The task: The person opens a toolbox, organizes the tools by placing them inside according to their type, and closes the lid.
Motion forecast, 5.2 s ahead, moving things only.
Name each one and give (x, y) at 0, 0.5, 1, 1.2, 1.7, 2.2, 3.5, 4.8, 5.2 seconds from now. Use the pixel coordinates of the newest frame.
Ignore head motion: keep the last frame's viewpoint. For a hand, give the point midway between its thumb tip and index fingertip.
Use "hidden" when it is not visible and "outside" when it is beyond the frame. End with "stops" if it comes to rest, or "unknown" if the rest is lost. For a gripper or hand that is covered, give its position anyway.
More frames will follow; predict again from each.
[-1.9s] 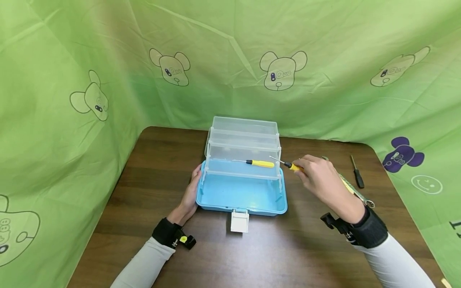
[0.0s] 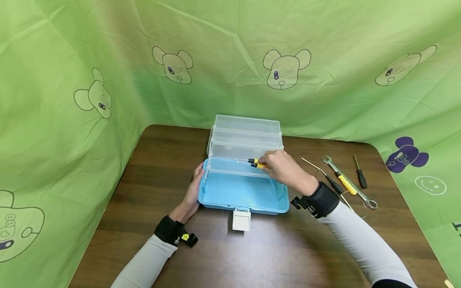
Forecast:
right hand: (266, 169) (263, 167) (262, 166) (262, 165) (262, 165) (274, 163) (320, 153) (317, 162) (315, 162)

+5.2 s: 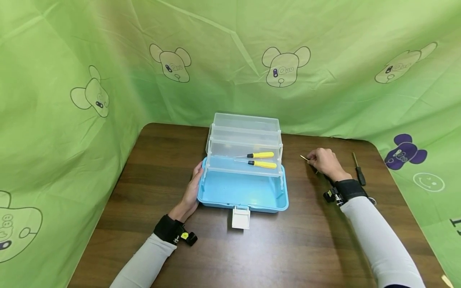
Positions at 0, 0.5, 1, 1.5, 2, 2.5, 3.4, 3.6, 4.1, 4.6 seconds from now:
small metal hex key: (309, 161) (310, 161) (310, 161) (310, 162) (311, 156) (306, 141) (285, 116) (279, 115) (268, 118) (266, 120)
right hand: (314, 160) (315, 160) (316, 161) (315, 162) (317, 155) (313, 140) (288, 114) (283, 113) (272, 116) (269, 119)

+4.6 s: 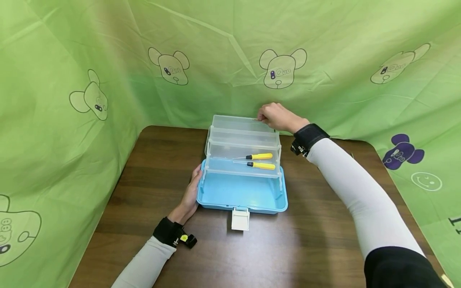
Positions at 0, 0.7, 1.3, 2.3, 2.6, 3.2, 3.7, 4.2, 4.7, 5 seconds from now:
right hand: (267, 120) (267, 125) (265, 125) (286, 123) (296, 131) (320, 154) (330, 166) (336, 176) (338, 183) (338, 184)

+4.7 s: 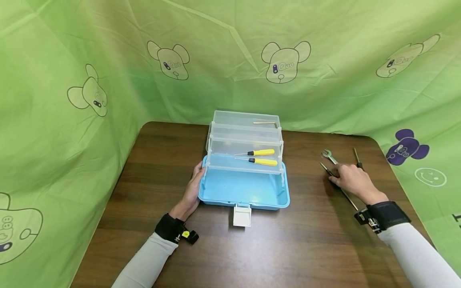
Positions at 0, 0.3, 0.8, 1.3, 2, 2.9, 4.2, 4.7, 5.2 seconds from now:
black-handled screwdriver: (331, 174) (331, 174) (331, 174) (330, 174) (328, 168) (317, 150) (294, 133) (279, 131) (267, 132)
right hand: (341, 179) (341, 180) (342, 180) (341, 180) (338, 176) (325, 155) (302, 135) (288, 133) (276, 135)

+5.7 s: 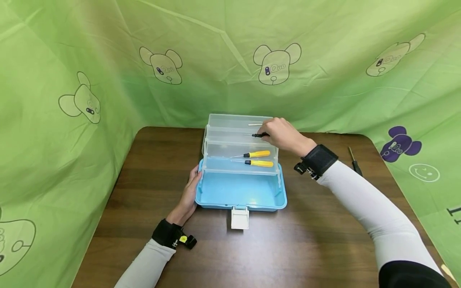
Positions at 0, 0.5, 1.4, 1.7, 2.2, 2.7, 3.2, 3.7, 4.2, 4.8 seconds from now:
right hand: (264, 137) (262, 137) (265, 134) (271, 132) (285, 128) (309, 129) (325, 135) (340, 145) (346, 156) (345, 166)

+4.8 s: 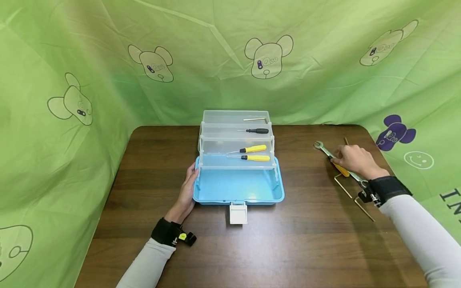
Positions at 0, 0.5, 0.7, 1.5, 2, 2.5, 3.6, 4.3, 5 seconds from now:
yellow-handled screwdriver: (335, 163) (334, 163) (334, 163) (331, 162) (331, 163) (331, 159) (314, 151) (295, 151) (270, 153)
right hand: (340, 158) (338, 160) (338, 161) (335, 162) (337, 164) (337, 162) (318, 152) (298, 152) (275, 154)

